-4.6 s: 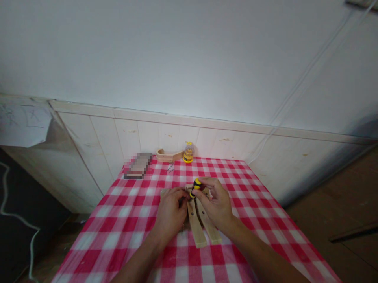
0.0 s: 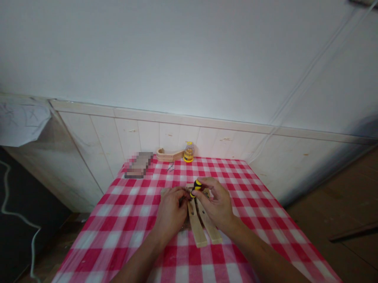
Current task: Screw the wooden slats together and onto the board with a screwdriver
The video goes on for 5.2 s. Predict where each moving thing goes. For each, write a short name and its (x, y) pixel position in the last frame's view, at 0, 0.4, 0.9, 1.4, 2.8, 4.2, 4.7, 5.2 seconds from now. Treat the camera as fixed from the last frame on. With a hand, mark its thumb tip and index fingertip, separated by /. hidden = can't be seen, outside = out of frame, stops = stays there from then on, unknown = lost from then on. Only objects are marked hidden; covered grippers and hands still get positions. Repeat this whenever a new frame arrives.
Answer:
yellow and black screwdriver: (196, 189) (195, 189) (196, 189) (194, 190) (197, 187) (197, 188) (198, 188) (201, 196)
right hand: (196, 190)/(197, 180) (197, 190)/(196, 180) (196, 189)/(197, 181) (196, 191)/(193, 180) (198, 188)/(200, 175) (196, 188)/(199, 179) (197, 188)/(201, 179) (200, 195)/(203, 185)

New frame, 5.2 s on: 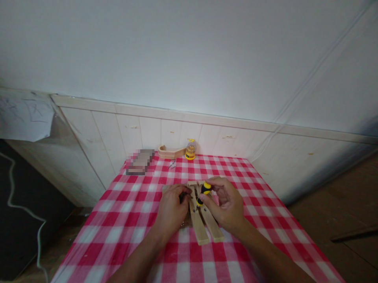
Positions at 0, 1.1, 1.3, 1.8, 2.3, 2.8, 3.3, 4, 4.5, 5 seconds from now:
right hand: (202, 193)/(206, 183) (198, 196)/(204, 187) (196, 196)/(204, 186) (194, 200)/(199, 190) (201, 200)/(196, 192) (198, 199)/(198, 189) (198, 198)/(200, 188) (198, 198)/(200, 188) (200, 200)/(197, 190) (202, 199)/(199, 186)

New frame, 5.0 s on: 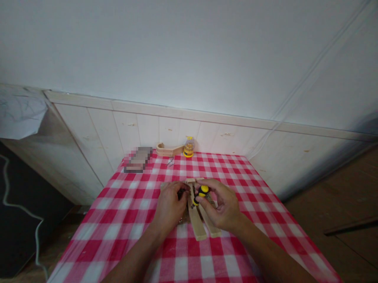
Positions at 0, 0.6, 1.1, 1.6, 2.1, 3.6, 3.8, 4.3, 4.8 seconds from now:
yellow and black screwdriver: (201, 195) (202, 194) (201, 193) (200, 193) (211, 177) (196, 183) stops
right hand: (200, 195)/(197, 183) (199, 195)/(199, 183) (196, 194)/(198, 183) (195, 194)/(198, 183) (210, 174)/(218, 164) (198, 181)/(195, 170) (197, 181)/(196, 170) (196, 180)/(198, 174) (200, 182)/(199, 174)

